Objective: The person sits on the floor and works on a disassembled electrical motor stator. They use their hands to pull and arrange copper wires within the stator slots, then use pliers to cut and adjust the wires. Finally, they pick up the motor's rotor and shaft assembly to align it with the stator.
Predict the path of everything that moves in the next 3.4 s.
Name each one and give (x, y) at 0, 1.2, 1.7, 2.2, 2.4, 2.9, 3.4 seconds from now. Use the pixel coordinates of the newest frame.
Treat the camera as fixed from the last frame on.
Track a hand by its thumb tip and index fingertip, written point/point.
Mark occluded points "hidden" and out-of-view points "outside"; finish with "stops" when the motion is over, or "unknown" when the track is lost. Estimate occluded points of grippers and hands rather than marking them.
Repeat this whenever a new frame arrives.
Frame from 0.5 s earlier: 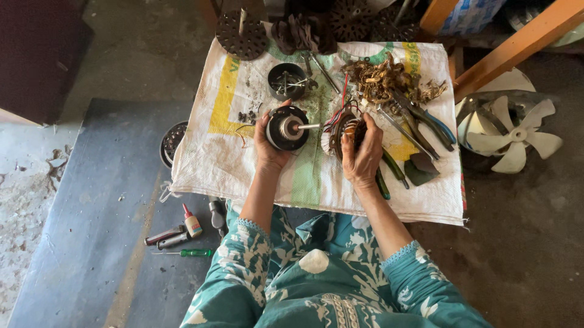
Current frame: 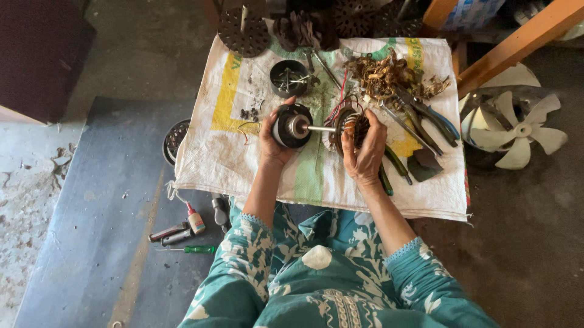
rotor and shaft in black end cover: (293, 126) (280, 135) (284, 139) stops
copper-wound motor stator: (349, 132) (331, 130) (331, 122) stops
left hand: (274, 114)/(292, 99) (262, 130)/(271, 110) (263, 135)/(279, 109) (268, 135)/(282, 110) (270, 135)/(284, 109) (279, 139)/(281, 110) (276, 137)/(283, 113)
right hand: (345, 133)/(369, 110) (336, 142)/(357, 112) (302, 149)/(316, 120) (298, 156)/(306, 127) (295, 156)/(299, 124) (294, 153)/(300, 131) (298, 151)/(301, 127)

